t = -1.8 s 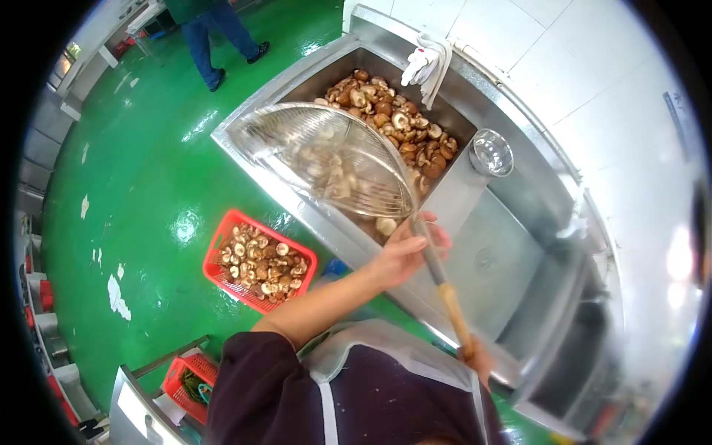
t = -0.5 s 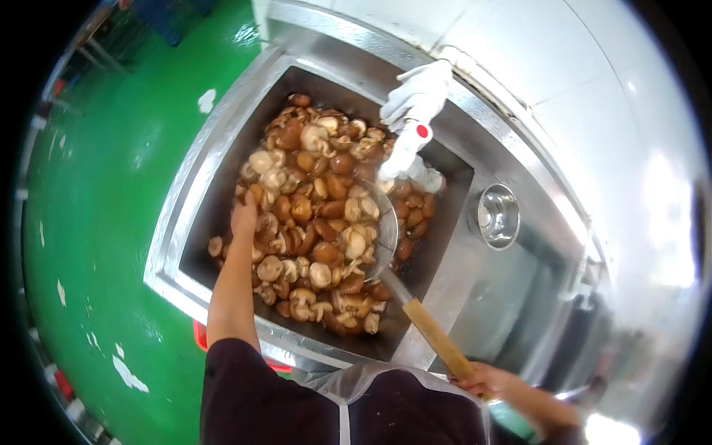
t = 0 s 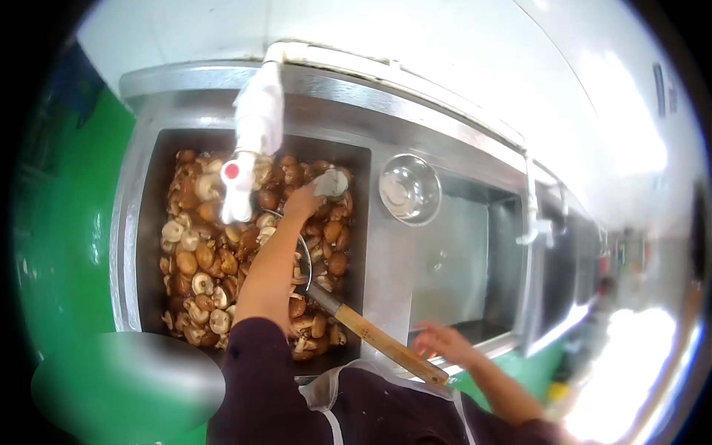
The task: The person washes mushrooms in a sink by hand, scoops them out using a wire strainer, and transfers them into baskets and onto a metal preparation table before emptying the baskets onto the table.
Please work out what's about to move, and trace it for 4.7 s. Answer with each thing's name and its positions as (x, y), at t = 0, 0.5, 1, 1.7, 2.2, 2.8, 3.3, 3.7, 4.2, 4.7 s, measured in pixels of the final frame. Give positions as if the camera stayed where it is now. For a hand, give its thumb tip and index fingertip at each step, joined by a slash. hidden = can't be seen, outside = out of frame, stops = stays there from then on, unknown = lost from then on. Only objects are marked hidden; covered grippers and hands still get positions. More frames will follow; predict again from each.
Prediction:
wire strainer with wooden handle: (310, 287) (310, 287) (305, 290) (282, 279) (321, 308) (363, 325) (361, 346) (324, 414) outside outside
wet white cloth glove: (330, 184) (395, 264) (392, 263) (392, 263) (392, 263) (392, 263) (392, 263) (392, 263) hidden hidden
scoopful of brown mushrooms: hidden hidden hidden (221, 259) (236, 314) (312, 434) outside outside outside outside
left hand: (324, 200)/(316, 181) (429, 281)/(426, 269) (328, 334)/(318, 323) (270, 281)/(273, 286) (314, 328)/(317, 336) (377, 386)/(381, 392) (373, 417)/(379, 422) outside outside outside
right hand: (422, 341)/(416, 330) (475, 336)/(461, 324) (407, 411)/(400, 386) (356, 385)/(349, 367) (430, 429)/(413, 405) outside outside outside outside outside

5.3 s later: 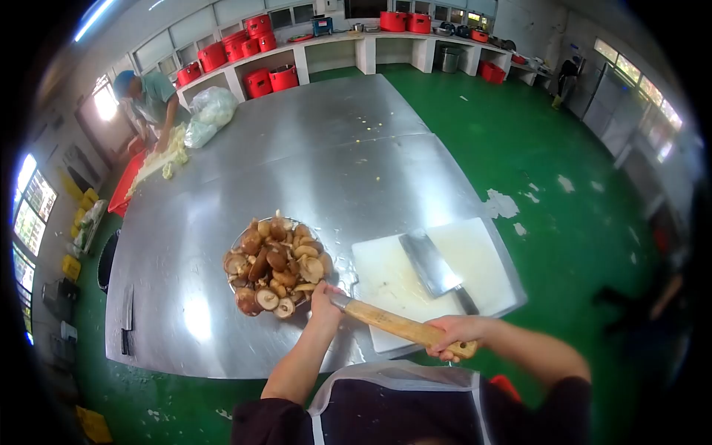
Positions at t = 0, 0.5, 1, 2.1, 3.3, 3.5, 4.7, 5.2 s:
wire strainer with wooden handle: (326, 294) (281, 259) (287, 247) (287, 246) (222, 184) (272, 146) (425, 98) (463, 126)
scoopful of brown mushrooms: (277, 266) (242, 249) (245, 235) (249, 227) (251, 240) (262, 234) (283, 228) (283, 228)
left hand: (326, 283)/(327, 288) (283, 251)/(285, 253) (284, 241)/(289, 242) (285, 242)/(289, 239) (264, 283)/(228, 274) (271, 264)/(239, 252) (275, 255)/(250, 246) (272, 256)/(245, 247)
right hand: (434, 353)/(422, 343) (328, 223)/(319, 212) (439, 166)/(447, 165) (437, 142)/(438, 136) (307, 257)/(284, 242) (327, 224)/(328, 219) (430, 140)/(433, 142) (471, 167)/(474, 169)

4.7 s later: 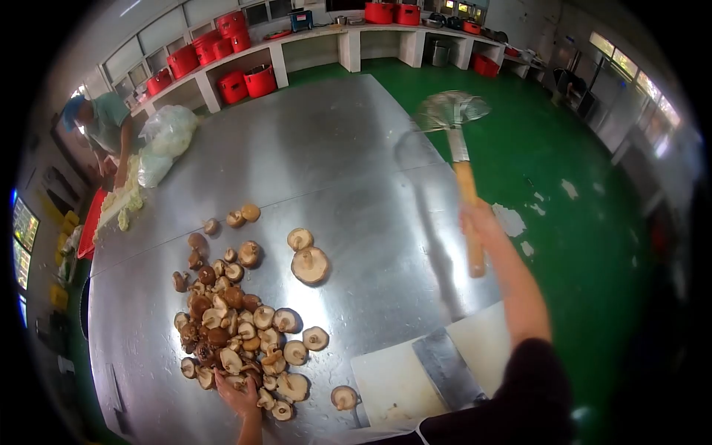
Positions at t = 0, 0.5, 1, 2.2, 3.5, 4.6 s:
wire strainer with wooden handle: (454, 130) (516, 188) outside hidden hidden hidden
left hand: (249, 378)/(215, 371) (245, 385)/(209, 376) (232, 381)/(215, 383) outside outside unknown
right hand: (460, 203)/(463, 204) (521, 256)/(524, 257) outside unknown

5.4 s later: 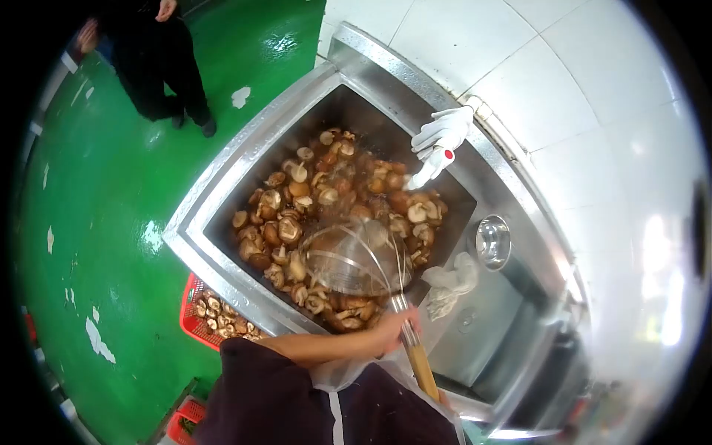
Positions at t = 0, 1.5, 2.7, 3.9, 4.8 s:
wire strainer with wooden handle: (397, 296) (356, 265) (409, 369) outside hidden
scoopful of brown mushrooms: hidden (321, 210) (369, 323) outside hidden
left hand: (418, 312)/(411, 313) (357, 250)/(359, 256) (409, 341)/(409, 345) outside unknown
right hand: (433, 412)/(444, 387) (425, 346)/(399, 339) (477, 438)/(452, 431) outside outside

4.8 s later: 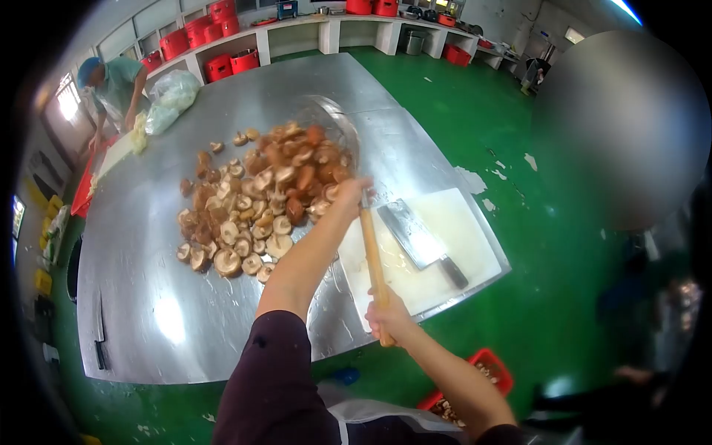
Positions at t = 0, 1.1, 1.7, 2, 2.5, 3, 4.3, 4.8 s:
wire strainer with wooden handle: (359, 187) (530, 436) hidden hidden outside outside outside hidden
left hand: (369, 175)/(369, 182) outside unknown
right hand: (366, 315)/(370, 294) outside unknown

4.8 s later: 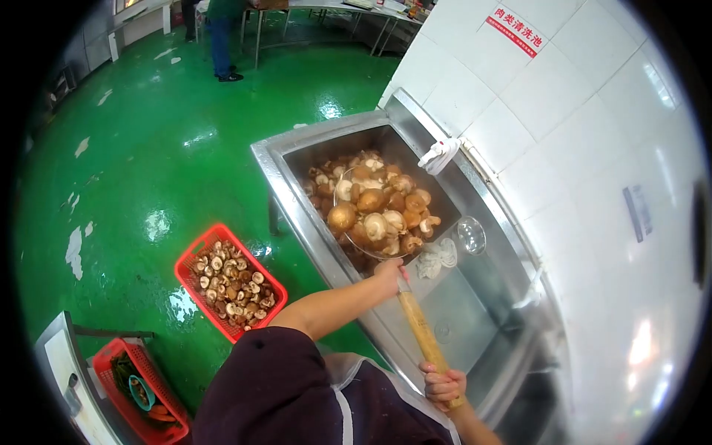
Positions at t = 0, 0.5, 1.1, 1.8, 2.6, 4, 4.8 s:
wire strainer with wooden handle: (396, 267) (336, 304) (108, 418) hidden hidden (409, 206) (420, 179)
scoopful of brown mushrooms: (380, 208) (305, 216) (84, 342) hidden hidden hidden hidden
left hand: (401, 260)/(401, 264) (349, 278)/(350, 282) (109, 383)/(113, 387) unknown
right hand: (454, 372)/(439, 370) (431, 424)/(412, 423) outside unknown

